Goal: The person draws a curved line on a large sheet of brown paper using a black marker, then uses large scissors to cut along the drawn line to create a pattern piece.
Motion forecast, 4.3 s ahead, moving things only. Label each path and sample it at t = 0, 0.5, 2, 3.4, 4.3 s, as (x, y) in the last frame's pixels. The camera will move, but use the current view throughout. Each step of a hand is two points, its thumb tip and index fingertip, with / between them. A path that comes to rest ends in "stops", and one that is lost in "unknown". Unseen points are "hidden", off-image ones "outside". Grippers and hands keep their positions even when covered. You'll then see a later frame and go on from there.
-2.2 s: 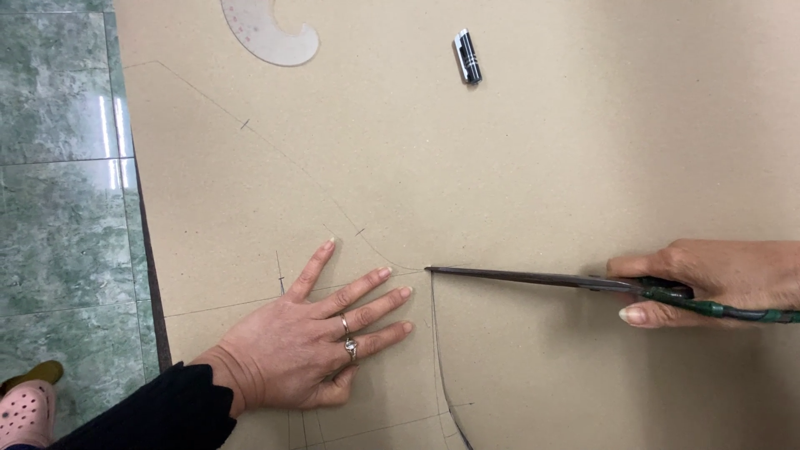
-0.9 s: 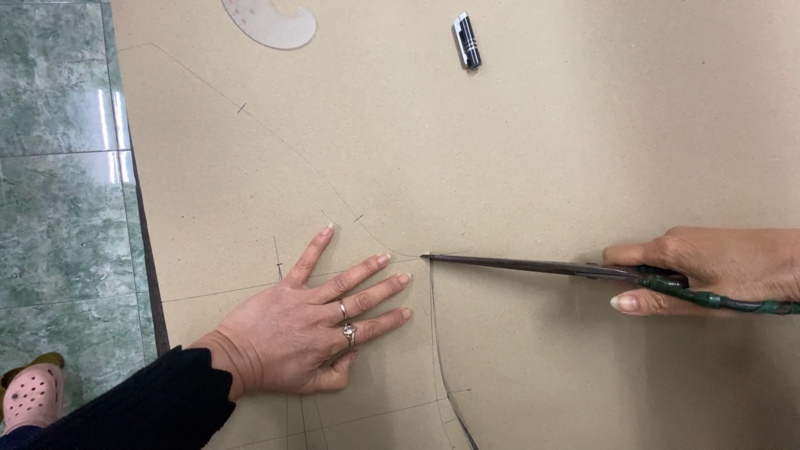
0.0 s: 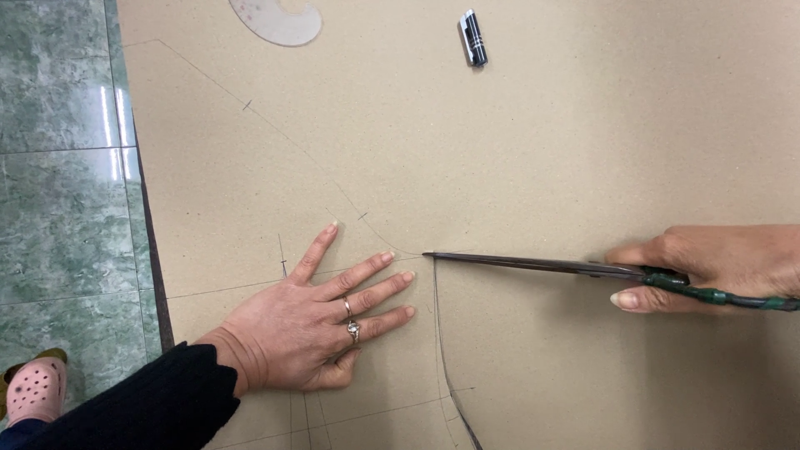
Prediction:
large scissors with green handles: (600, 269) (595, 271) (590, 276) (580, 300) (573, 305)
right hand: (617, 303)/(656, 302) (608, 302)/(651, 303) (602, 306)/(645, 305) (580, 328)/(630, 329) (574, 332)/(618, 337)

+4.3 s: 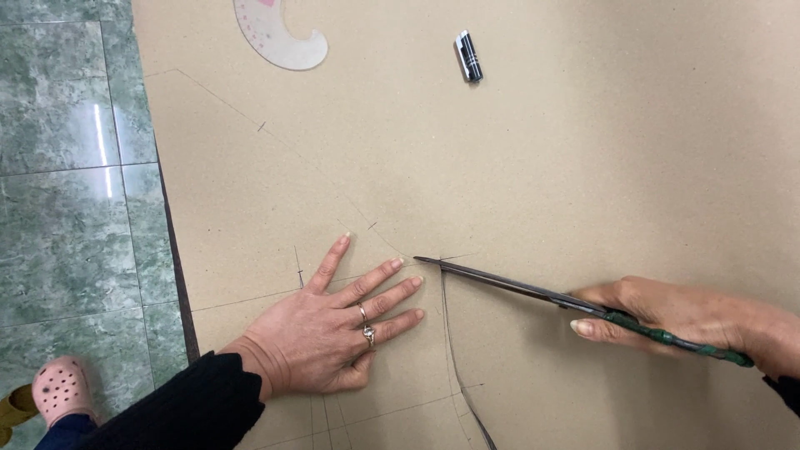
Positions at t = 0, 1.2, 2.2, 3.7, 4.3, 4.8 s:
large scissors with green handles: (571, 302) (553, 315) (544, 322) (524, 333) (513, 338) (509, 342)
left hand: (374, 353)/(425, 313) (376, 356)/(416, 310) (375, 357)/(414, 308) (375, 357)/(411, 306) (373, 359)/(401, 308) (374, 359)/(397, 311)
right hand: (574, 328)/(616, 331) (553, 339)/(589, 347) (544, 347)/(580, 358) (520, 360)/(556, 372) (508, 364)/(544, 382) (503, 367)/(543, 383)

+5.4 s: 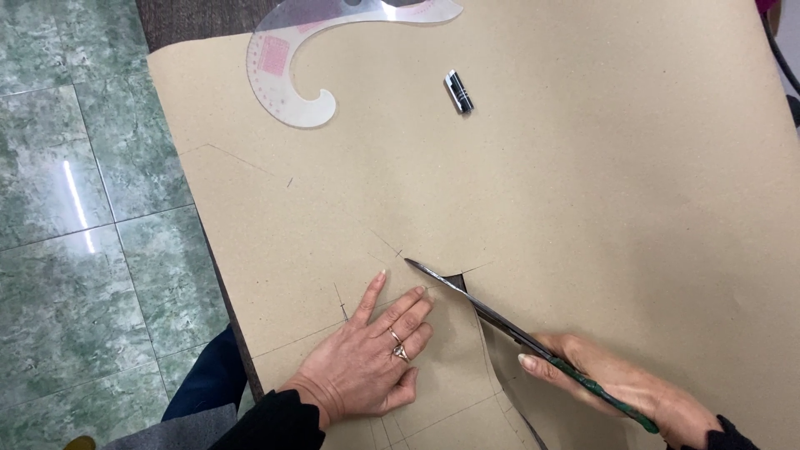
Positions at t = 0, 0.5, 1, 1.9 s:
large scissors with green handles: (524, 339) (520, 341) (513, 346) (503, 342)
left hand: (418, 374)/(429, 326) (367, 297)/(360, 246) (352, 275)/(343, 212) (351, 274)/(340, 215)
right hand: (517, 362)/(554, 373) (517, 363)/(556, 373) (508, 370)/(531, 386) (501, 360)/(491, 364)

